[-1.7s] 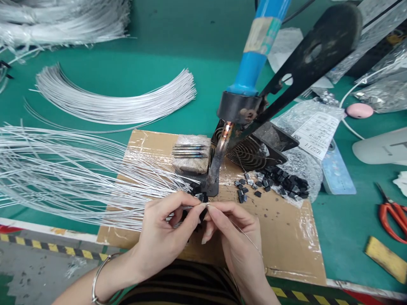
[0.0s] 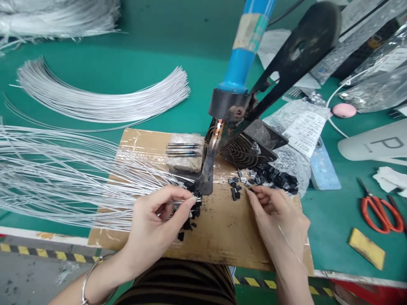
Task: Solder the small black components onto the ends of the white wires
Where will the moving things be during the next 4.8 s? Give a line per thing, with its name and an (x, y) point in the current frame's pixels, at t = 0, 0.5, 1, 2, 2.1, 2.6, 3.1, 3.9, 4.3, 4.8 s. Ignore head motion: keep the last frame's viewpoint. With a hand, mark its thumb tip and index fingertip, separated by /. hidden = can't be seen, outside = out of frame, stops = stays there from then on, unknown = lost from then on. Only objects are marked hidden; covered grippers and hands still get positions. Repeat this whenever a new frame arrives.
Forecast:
thin silver solder wire: (284, 236) (294, 237) (260, 235) (247, 235) (246, 234) (244, 235) (242, 236) (241, 235) (239, 234) (220, 200)
small black component: (247, 188) (255, 198) (221, 207) (204, 204) (204, 204) (201, 205) (201, 206) (201, 205) (200, 204) (200, 198)
left hand: (189, 201)/(193, 206) (188, 201)/(192, 209) (187, 201)/(191, 207) (193, 204)/(196, 214) (194, 206)/(197, 216) (194, 207)/(195, 218) (192, 207)/(196, 221) (197, 207)/(199, 218) (199, 205)/(199, 218) (195, 198)/(196, 208)
right hand: (250, 190)/(251, 192) (256, 196)/(256, 197) (221, 201)/(219, 203) (209, 201)/(206, 200) (208, 202)/(205, 200) (205, 204)/(202, 201) (204, 204)/(201, 205) (205, 204)/(203, 203) (206, 204)/(203, 199) (228, 207)/(222, 203)

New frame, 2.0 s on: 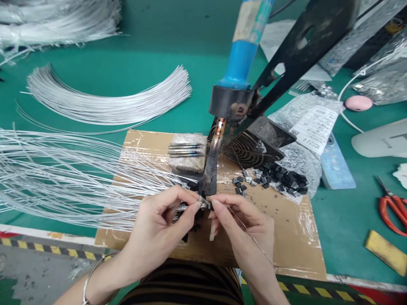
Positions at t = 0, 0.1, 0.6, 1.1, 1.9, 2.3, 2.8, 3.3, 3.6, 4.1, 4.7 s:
thin silver solder wire: (253, 238) (252, 238) (249, 238) (248, 239) (246, 238) (245, 237) (225, 201) (243, 235) stops
pair of white wires: (182, 206) (183, 207) (182, 209) (181, 210) (182, 209) (182, 208) (181, 201) (184, 192) (183, 189) stops
small black component: (208, 205) (208, 205) (205, 206) (204, 207) (204, 207) (204, 206) (203, 199) (207, 190) (207, 187) stops
left hand: (197, 206)/(199, 215) (197, 207)/(200, 217) (198, 208)/(199, 219) (195, 208)/(200, 222) (200, 208)/(203, 220) (202, 207)/(203, 220) (199, 199)/(199, 209) (201, 190)/(201, 200) (198, 187)/(198, 195) stops
right hand: (213, 202)/(209, 201) (212, 203)/(209, 201) (208, 205)/(205, 202) (208, 205)/(205, 207) (209, 205)/(206, 204) (210, 205)/(206, 200) (233, 209)/(226, 204) (219, 204)/(224, 219) stops

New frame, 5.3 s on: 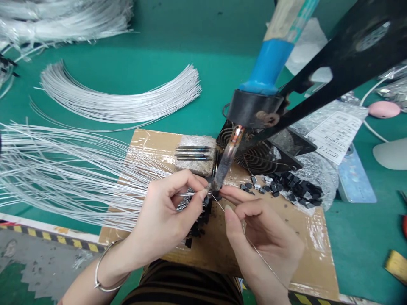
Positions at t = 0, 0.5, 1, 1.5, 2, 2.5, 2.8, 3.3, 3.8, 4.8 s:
thin silver solder wire: (254, 247) (254, 247) (251, 248) (250, 248) (247, 249) stops
right hand: (225, 210)/(230, 228) (225, 211)/(229, 228) (224, 211)/(228, 228) (223, 212)/(226, 228) (223, 212)/(225, 226) (220, 213)/(223, 225) (221, 214)/(225, 228) (221, 212)/(223, 225) stops

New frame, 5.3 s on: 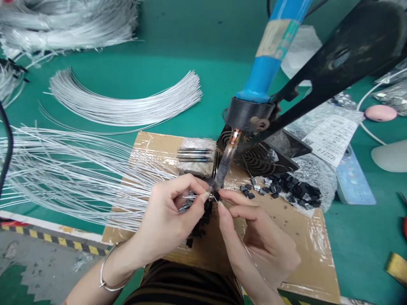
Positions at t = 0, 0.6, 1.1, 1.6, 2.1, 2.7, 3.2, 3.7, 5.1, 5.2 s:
thin silver solder wire: (246, 249) (247, 249) (246, 249) (246, 249) (245, 249) (248, 251) (329, 222) (321, 224) (252, 247) (242, 241)
pair of white wires: (189, 197) (190, 197) (189, 198) (190, 198) (189, 199) (189, 198) (171, 202) hidden hidden hidden
small black component: (215, 196) (215, 196) (215, 196) (215, 196) (214, 197) (213, 197) (197, 201) hidden hidden hidden
left hand: (208, 196)/(210, 205) (206, 197)/(208, 206) (206, 198)/(209, 207) (207, 198)/(209, 208) (204, 198)/(208, 208) (205, 198)/(206, 207) (188, 198)/(193, 204) (156, 127)/(156, 129) (171, 214)/(161, 229) (170, 215)/(161, 231)
right hand: (220, 210)/(222, 220) (219, 209)/(221, 217) (220, 210)/(221, 219) (219, 209)/(219, 215) (220, 208)/(219, 214) (220, 210)/(219, 220) (357, 220)/(305, 200) (343, 216)/(299, 209) (221, 227)/(218, 242) (214, 227)/(217, 246)

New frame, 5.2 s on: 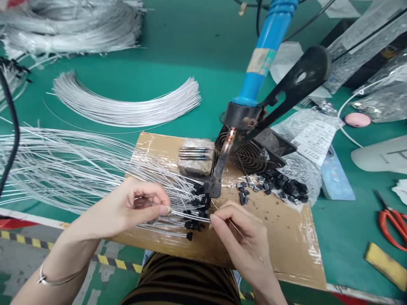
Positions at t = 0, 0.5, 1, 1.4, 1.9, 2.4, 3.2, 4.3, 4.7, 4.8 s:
thin silver solder wire: (238, 230) (233, 234) (240, 232) (246, 231) (245, 229) (246, 228) (245, 227) (246, 231) stops
pair of white wires: (181, 213) (190, 217) (188, 207) (188, 207) (189, 208) (192, 211) (191, 210) (191, 209) stops
left hand: (172, 207)/(164, 221) (204, 219)/(202, 235) (203, 208)/(202, 220) (204, 206)/(204, 217) (202, 208)/(202, 221) (201, 211)/(202, 224) (202, 209)/(203, 224) (199, 206)/(202, 218) stops
right hand: (213, 217)/(215, 236) (213, 219)/(214, 236) (242, 208)/(220, 210) (212, 213)/(206, 209) (212, 212)/(206, 214) (215, 211)/(209, 220) (214, 209)/(207, 217) (213, 204)/(207, 221) (214, 205)/(205, 213) (217, 205)/(206, 208)

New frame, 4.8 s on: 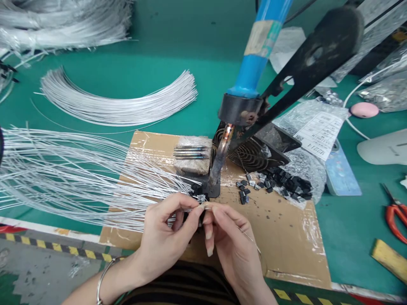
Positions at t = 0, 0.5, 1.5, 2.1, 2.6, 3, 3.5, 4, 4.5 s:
thin silver solder wire: (248, 237) (244, 234) (251, 230) (246, 232) (270, 236) (285, 238) (296, 239) (284, 236) (265, 236)
small black component: hidden hidden hidden (243, 198) (243, 198) (243, 198) (246, 201) (246, 205) (225, 209)
right hand: (215, 208)/(204, 211) (209, 212)/(204, 214) (212, 215)/(209, 221) (213, 209)/(208, 217) (238, 210)/(220, 207) (247, 199)/(248, 200) (256, 202)/(260, 203) (245, 208)/(247, 206) (227, 207)/(225, 206)

